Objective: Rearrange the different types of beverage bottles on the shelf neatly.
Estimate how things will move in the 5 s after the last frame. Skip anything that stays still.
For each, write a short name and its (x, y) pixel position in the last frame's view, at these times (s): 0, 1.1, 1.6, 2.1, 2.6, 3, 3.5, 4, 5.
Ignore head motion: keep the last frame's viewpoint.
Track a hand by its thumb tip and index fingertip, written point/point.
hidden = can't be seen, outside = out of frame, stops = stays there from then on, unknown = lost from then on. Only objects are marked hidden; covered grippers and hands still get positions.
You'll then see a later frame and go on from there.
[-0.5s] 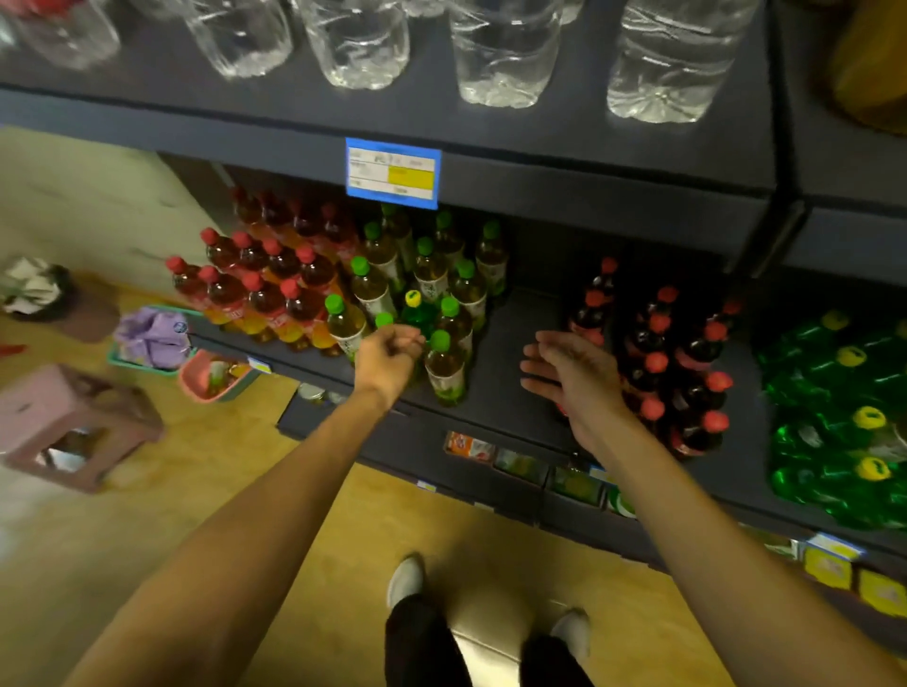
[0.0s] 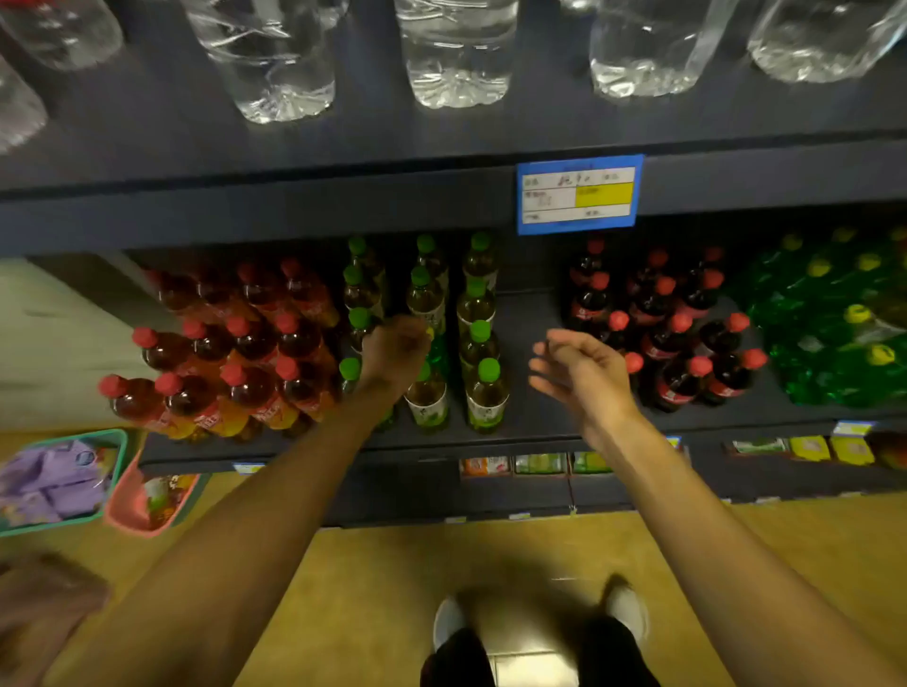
green soda bottle with yellow cap: (437, 354) (419, 326) (442, 350) (641, 460) outside outside outside outside outside
green tea bottle with green cap: hidden (891, 318) (891, 318) (891, 318) (891, 318) (891, 318) (891, 318) (891, 318) outside
left hand: (421, 333)/(424, 336) (415, 311)/(405, 316) (438, 288)/(434, 293) (708, 371)/(701, 400) outside outside outside outside outside
right hand: (554, 349)/(545, 339) (533, 339)/(524, 328) (552, 342)/(546, 329) (822, 457)/(823, 451) outside outside outside outside outside

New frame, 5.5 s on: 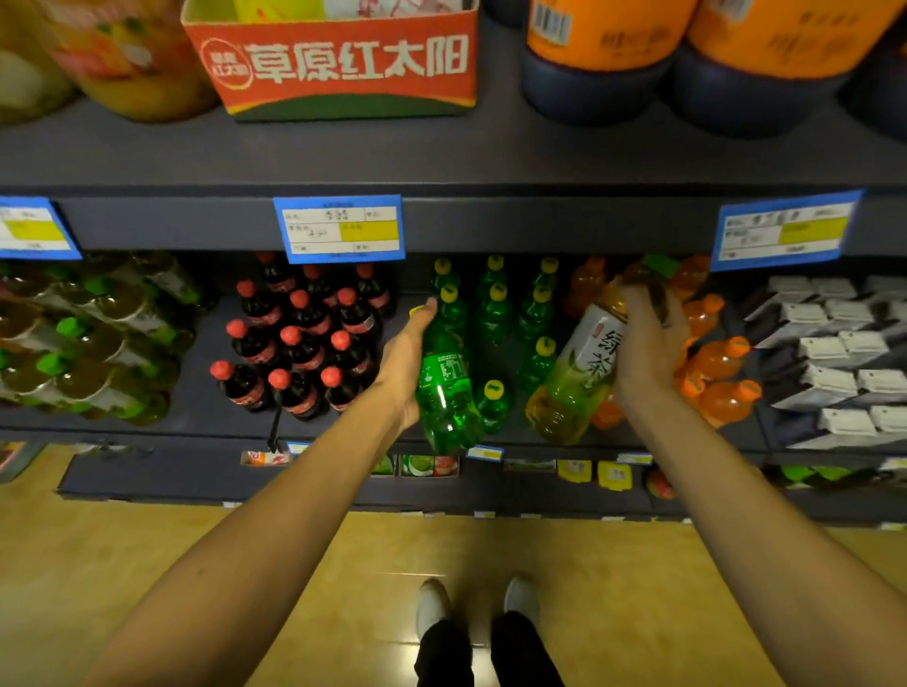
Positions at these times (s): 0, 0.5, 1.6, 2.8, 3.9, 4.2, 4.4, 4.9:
green soda bottle with yellow cap: (446, 390) (510, 319) (502, 359) hidden hidden hidden hidden hidden
green tea bottle with green cap: (592, 358) (629, 378) (590, 407) (177, 517) outside outside outside outside
left hand: (444, 303)/(460, 328) (508, 271)/(494, 279) (521, 340)/(486, 345) (66, 492)/(91, 523) outside outside outside outside
right hand: (616, 282)/(621, 279) (653, 297)/(659, 296) (608, 351)/(610, 353) (130, 424)/(150, 445) outside outside outside outside

